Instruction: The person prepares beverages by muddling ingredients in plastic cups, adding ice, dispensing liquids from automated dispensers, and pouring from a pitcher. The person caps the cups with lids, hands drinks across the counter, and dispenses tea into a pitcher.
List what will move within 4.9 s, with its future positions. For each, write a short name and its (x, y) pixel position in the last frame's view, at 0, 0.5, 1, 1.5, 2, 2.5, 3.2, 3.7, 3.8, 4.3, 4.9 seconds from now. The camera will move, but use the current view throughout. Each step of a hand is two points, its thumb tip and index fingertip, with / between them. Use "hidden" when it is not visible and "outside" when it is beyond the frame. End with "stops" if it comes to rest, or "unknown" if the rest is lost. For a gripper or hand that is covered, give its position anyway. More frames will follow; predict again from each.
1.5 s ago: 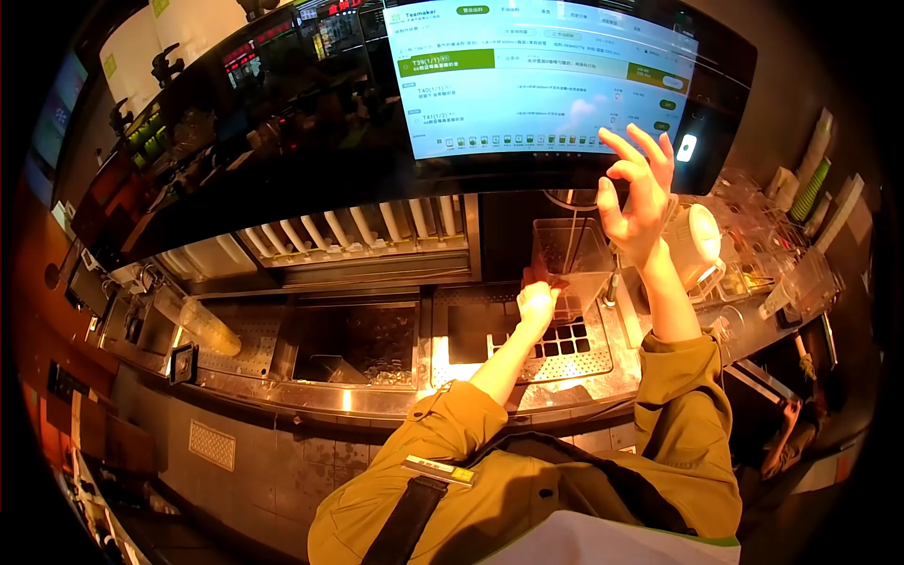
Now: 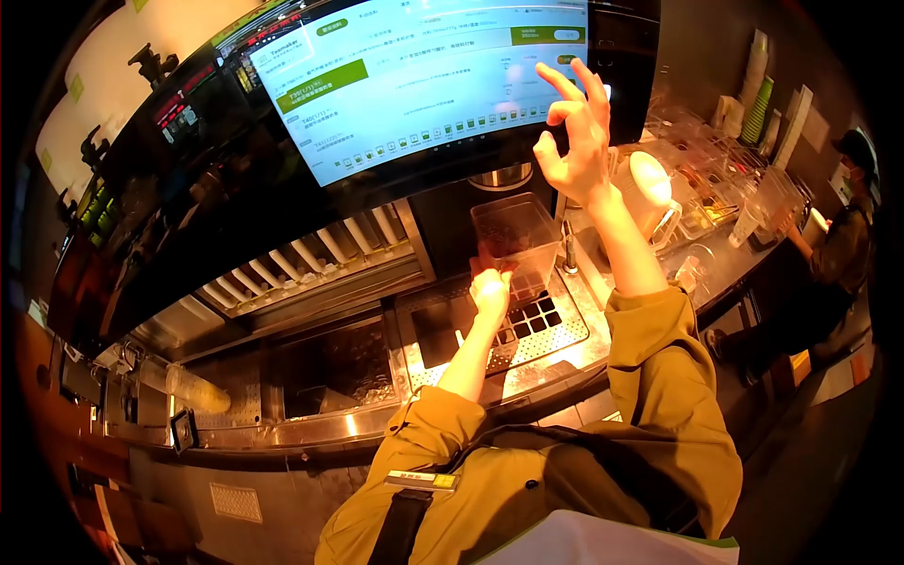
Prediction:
right hand: (553, 129)/(559, 119) (555, 107)/(566, 100) (521, 160)/(524, 155) (556, 132)/(559, 127) (566, 108)/(576, 100) (579, 116)/(583, 103) (508, 135)/(505, 121) (542, 115)/(533, 97) (529, 125)/(523, 110) (524, 67)/(533, 37) (575, 66)/(565, 34)

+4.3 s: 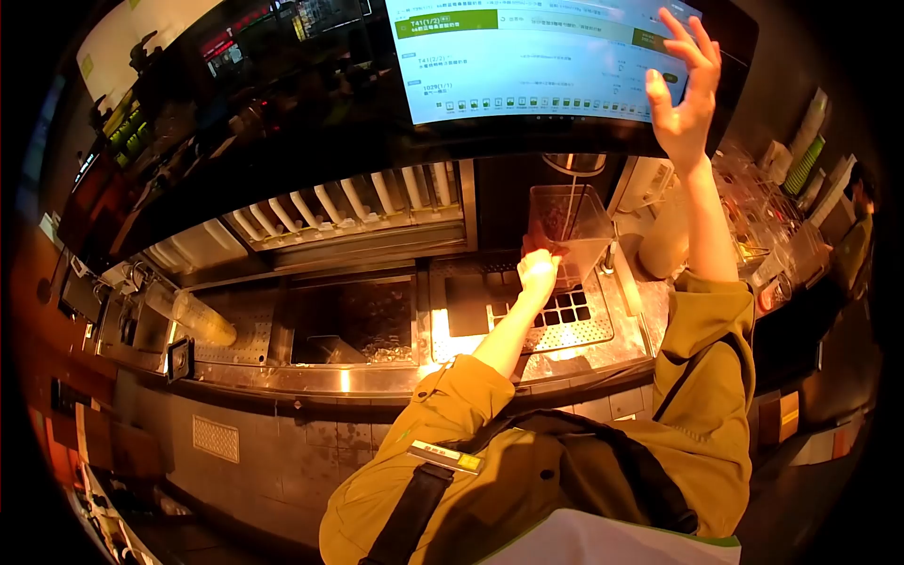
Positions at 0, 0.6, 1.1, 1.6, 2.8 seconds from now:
clear plastic blender pitcher: (569, 229) (568, 229) (569, 236) (568, 235) (784, 337)
left hand: (560, 258)/(544, 264) (559, 257)/(541, 263) (551, 237)/(553, 252) (548, 235)/(547, 237) (782, 330)/(767, 321)
right hand: (650, 68)/(668, 46) (693, 82)/(695, 54) (726, 165)/(738, 153) (650, 372)/(654, 357) (756, 374)/(757, 370)

